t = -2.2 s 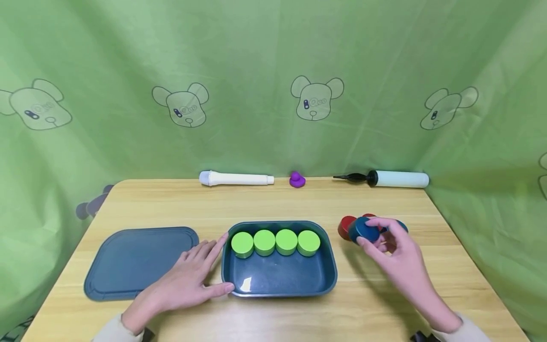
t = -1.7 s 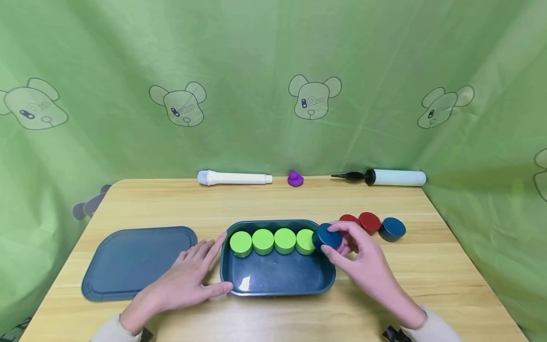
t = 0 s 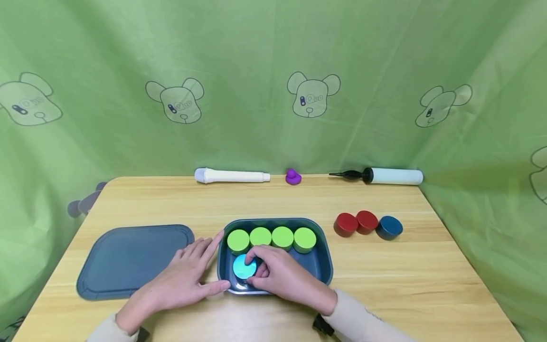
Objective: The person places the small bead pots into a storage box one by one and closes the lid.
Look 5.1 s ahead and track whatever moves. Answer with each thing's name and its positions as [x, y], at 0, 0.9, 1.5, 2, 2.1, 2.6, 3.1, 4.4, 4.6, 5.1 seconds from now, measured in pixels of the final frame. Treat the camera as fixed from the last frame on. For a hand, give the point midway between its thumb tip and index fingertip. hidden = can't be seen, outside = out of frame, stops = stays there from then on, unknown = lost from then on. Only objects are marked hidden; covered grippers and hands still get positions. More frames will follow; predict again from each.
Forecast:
blue bead pot: [389, 227] [389, 227] [389, 227] [389, 227] [389, 227] [389, 227] [389, 227] [392, 227] [398, 227] [404, 226]
right hand: [261, 271] [264, 267] [291, 255] [325, 238] [333, 235] [365, 223] [391, 221] [401, 226] [405, 225] [409, 222]

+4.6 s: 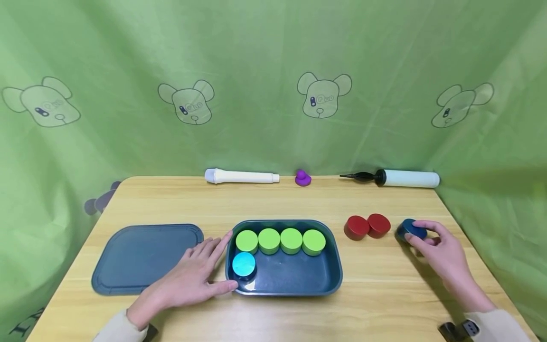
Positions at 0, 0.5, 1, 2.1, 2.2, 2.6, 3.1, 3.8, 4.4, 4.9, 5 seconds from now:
blue bead pot: [412, 232] [418, 231] [392, 231] [296, 251] [292, 255] [280, 265] [272, 268] [268, 265] stops
right hand: [419, 229] [424, 227] [400, 229] [309, 253] [304, 258] [290, 266] [287, 271] [288, 267] [303, 256] [342, 236] [351, 234]

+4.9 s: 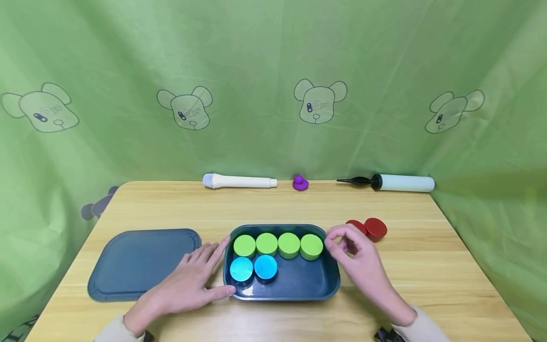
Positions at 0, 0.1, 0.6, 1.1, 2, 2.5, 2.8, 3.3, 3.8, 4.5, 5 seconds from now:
red bead pot: [375, 229] [375, 229] [375, 229] [375, 229] [378, 227] [380, 226] [372, 230] [348, 237] [319, 252] [294, 267] [290, 268]
right hand: [339, 239] [347, 237] [379, 227] [386, 229] [392, 225] [394, 224] [386, 228] [362, 240] [334, 255] [308, 269] [305, 272]

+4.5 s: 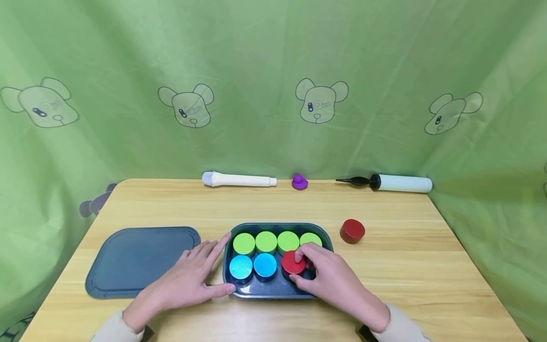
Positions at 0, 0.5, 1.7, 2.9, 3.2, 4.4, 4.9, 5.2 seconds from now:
red bead pot: [352, 231] [352, 231] [352, 231] [352, 232] [353, 234] [322, 258] [318, 265] [315, 266]
right hand: [307, 268] [304, 271] [342, 246] [362, 232] [364, 232] [333, 259] [328, 266] [328, 270]

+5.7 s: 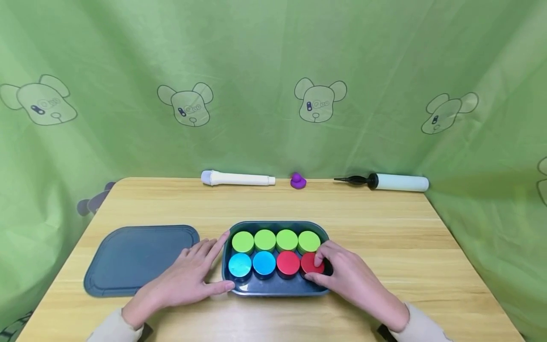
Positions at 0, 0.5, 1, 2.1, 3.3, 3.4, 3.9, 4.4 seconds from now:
dark blue box lid: [142, 259] [142, 259] [142, 259] [143, 260] [144, 256] [145, 255] [147, 249] [160, 239]
left hand: [246, 254] [242, 253] [198, 245] [123, 253] [116, 247] [116, 247] [116, 243] [126, 235]
right hand: [324, 269] [325, 256] [330, 255] stops

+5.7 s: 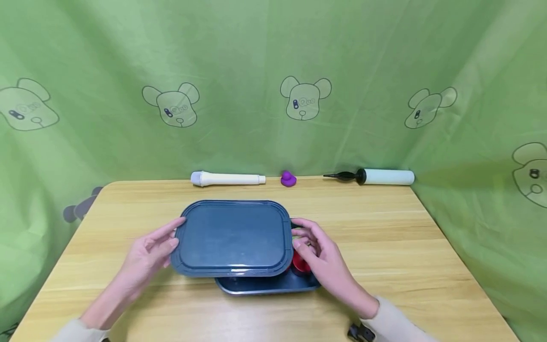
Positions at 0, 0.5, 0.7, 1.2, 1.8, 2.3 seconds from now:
dark blue box lid: [232, 237] [257, 237] [265, 237] [268, 229] [269, 225] [268, 245]
left hand: [197, 228] [219, 228] [223, 228] [227, 232] [225, 231] [230, 238]
right hand: [306, 229] [323, 225] [329, 224] [337, 222] [340, 229] [334, 231]

